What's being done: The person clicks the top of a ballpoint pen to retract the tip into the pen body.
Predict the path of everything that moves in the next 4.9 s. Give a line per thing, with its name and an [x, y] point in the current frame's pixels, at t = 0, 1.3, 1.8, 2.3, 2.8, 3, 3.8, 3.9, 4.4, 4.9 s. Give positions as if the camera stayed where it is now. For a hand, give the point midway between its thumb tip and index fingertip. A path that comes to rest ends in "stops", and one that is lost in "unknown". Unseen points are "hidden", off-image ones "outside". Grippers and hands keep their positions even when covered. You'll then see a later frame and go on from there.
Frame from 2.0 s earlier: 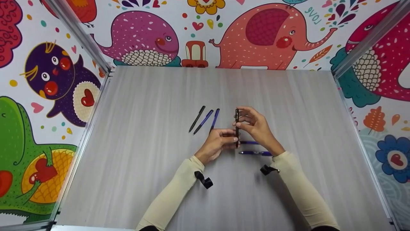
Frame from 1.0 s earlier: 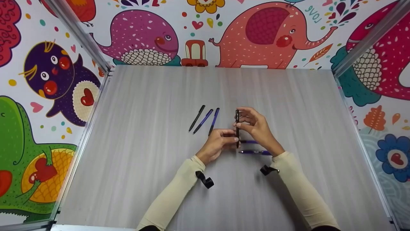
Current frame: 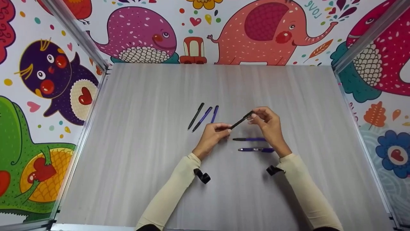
black ballpoint pen: [241, 121] [253, 129] [254, 130] [254, 131] [251, 133] stops
left hand: [232, 133] [241, 132] [242, 132] [242, 132] [233, 129] [226, 128] [209, 128] stops
right hand: [251, 116] [265, 133] [266, 133] [267, 133] [259, 126] [251, 122] [230, 117] [229, 117] [220, 113] [214, 112]

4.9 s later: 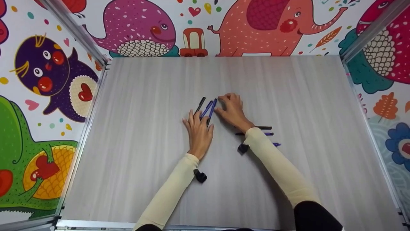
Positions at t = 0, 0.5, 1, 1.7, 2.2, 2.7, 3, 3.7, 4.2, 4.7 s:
blue ballpoint pen with black grip: [211, 112] [211, 113] [213, 114] [236, 117] [248, 116] [247, 119] [246, 121] [243, 121] [244, 124] [247, 126]
left hand: [211, 125] [210, 124] [210, 124] [230, 124] [242, 126] [241, 126] [239, 128] [241, 129] [244, 131] [245, 132]
right hand: [216, 106] [215, 107] [218, 107] [244, 105] [251, 104] [250, 105] [249, 108] [246, 109] [245, 111] [248, 113]

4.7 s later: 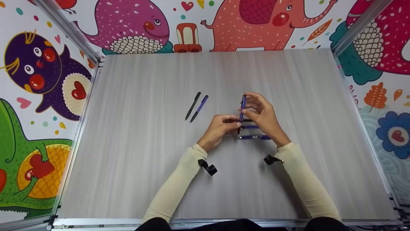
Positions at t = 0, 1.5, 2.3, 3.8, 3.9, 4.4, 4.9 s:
left hand: [241, 125] [234, 120] [231, 116] [238, 113] [237, 113] [234, 113] [226, 114]
right hand: [243, 105] [251, 103] [256, 108] [262, 112] [262, 112] [261, 111] [248, 108]

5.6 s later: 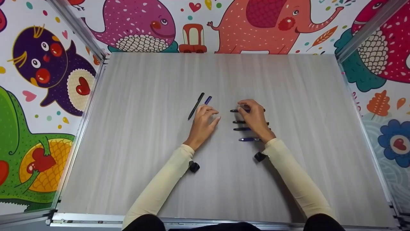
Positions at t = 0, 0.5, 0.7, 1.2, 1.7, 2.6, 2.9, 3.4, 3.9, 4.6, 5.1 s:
blue ballpoint pen with black grip: [206, 103] [206, 103] [206, 103] [206, 103] [202, 108] [219, 107] [224, 107] [230, 108] [233, 107] [238, 111] [237, 113]
left hand: [219, 118] [206, 118] [202, 120] [198, 120] [197, 120] [211, 118] [217, 119] [223, 121] [228, 122] [235, 127] [236, 130]
right hand: [237, 108] [229, 105] [224, 105] [215, 105] [211, 103] [230, 104] [236, 104] [241, 103] [239, 100] [239, 101] [237, 104]

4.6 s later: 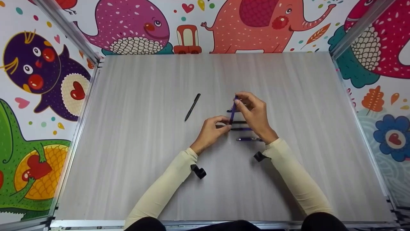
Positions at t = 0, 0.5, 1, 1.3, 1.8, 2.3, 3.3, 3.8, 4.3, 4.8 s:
blue ballpoint pen with black grip: [233, 112] [233, 114] [232, 115] [232, 116] [232, 116] [234, 112] [233, 107] [234, 103] [236, 100] [237, 100]
left hand: [232, 127] [233, 130] [233, 129] [233, 130] [233, 130] [229, 125] [221, 115] [222, 109] [223, 106] [225, 104]
right hand: [235, 101] [233, 104] [232, 107] [231, 107] [231, 108] [240, 103] [247, 105] [249, 104] stops

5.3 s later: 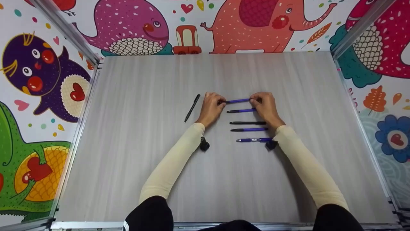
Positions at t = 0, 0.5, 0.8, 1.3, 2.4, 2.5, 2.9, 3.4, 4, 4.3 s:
black ballpoint pen: [192, 108] [192, 108] [192, 108] [192, 108] [192, 108] [192, 108] [192, 108] [192, 108] [199, 106] [207, 103]
left hand: [226, 105] [225, 106] [221, 106] [212, 108] [192, 118] [191, 118] [187, 119] [188, 118] [194, 117] [201, 114]
right hand: [251, 102] [251, 103] [247, 101] [235, 100] [208, 103] [206, 103] [201, 103] [198, 101] [207, 100] [216, 96]

